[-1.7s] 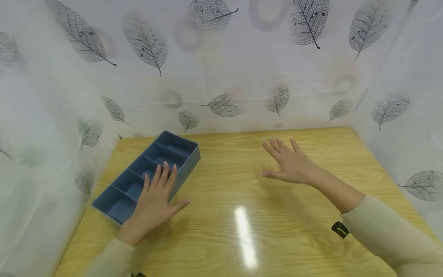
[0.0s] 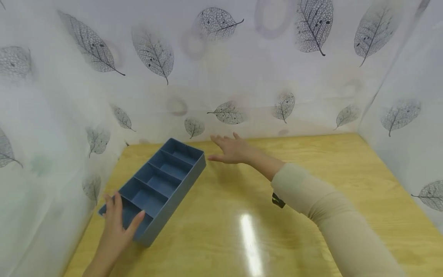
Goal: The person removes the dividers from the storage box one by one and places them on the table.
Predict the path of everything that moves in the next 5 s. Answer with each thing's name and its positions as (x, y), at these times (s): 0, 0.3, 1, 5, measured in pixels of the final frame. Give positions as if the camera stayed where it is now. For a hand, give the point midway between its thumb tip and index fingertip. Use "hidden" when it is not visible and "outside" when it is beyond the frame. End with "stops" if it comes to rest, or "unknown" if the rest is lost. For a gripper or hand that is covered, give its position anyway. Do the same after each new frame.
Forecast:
blue storage box: (154, 189) (154, 189) (153, 190) (199, 188)
flat blue divider: (176, 160) (176, 160) (176, 160) (226, 169)
flat blue divider: (165, 174) (165, 174) (165, 174) (210, 176)
left hand: (127, 202) (119, 207) (116, 219) (156, 203)
right hand: (208, 146) (199, 146) (194, 155) (252, 176)

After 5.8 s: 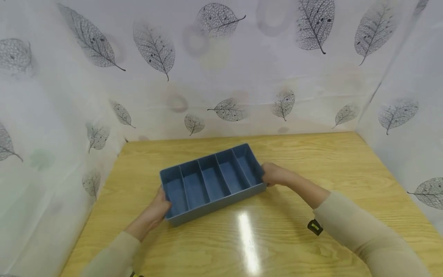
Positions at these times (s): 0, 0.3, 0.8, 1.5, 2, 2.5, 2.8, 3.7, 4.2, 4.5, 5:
blue storage box: (213, 184) (219, 184) (226, 184) (234, 188) (238, 192) stops
flat blue divider: (241, 168) (247, 171) (254, 175) (263, 182) (269, 188) stops
flat blue divider: (223, 175) (229, 176) (235, 178) (244, 184) (247, 189) stops
left hand: (167, 194) (172, 192) (179, 190) (186, 190) (187, 192) stops
right hand: (265, 180) (271, 183) (278, 187) (287, 198) (292, 206) (291, 203) (291, 187) (266, 185) stops

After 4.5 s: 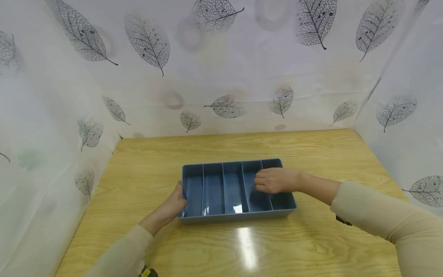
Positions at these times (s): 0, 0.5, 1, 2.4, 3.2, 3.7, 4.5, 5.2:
flat blue divider: (267, 187) (268, 186) (267, 186) (282, 157) (301, 141) (309, 137) (307, 139) (306, 141)
right hand: (261, 186) (263, 187) (264, 184) (283, 154) (302, 138) (314, 136) (308, 140) (307, 143)

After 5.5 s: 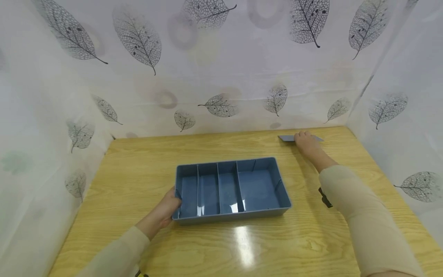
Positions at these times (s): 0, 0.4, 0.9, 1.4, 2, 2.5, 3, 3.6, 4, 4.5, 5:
right hand: (301, 142) (299, 143) (299, 138) (296, 137) (282, 139) (267, 149) (250, 164) (238, 178) (238, 186) stops

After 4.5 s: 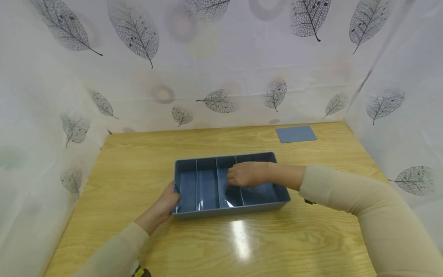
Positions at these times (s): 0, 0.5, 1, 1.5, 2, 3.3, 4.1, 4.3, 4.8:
flat blue divider: (239, 182) (239, 182) (240, 182) (240, 181) (239, 171) (266, 155) (281, 146) (286, 144) (295, 144)
right hand: (235, 183) (235, 183) (236, 182) (238, 178) (240, 172) (270, 153) (291, 146) (295, 143) (304, 142)

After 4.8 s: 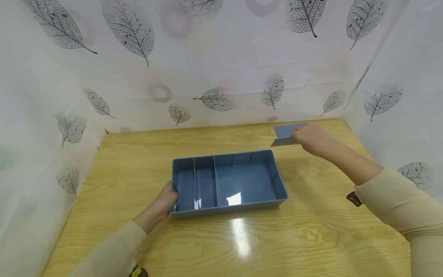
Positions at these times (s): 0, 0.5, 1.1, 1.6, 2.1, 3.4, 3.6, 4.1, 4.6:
flat blue divider: (293, 141) (301, 141) (308, 141) (306, 147) (303, 147) stops
right hand: (302, 139) (308, 139) (313, 140) (312, 148) (308, 148) (304, 153) (305, 153) (299, 147) (290, 147)

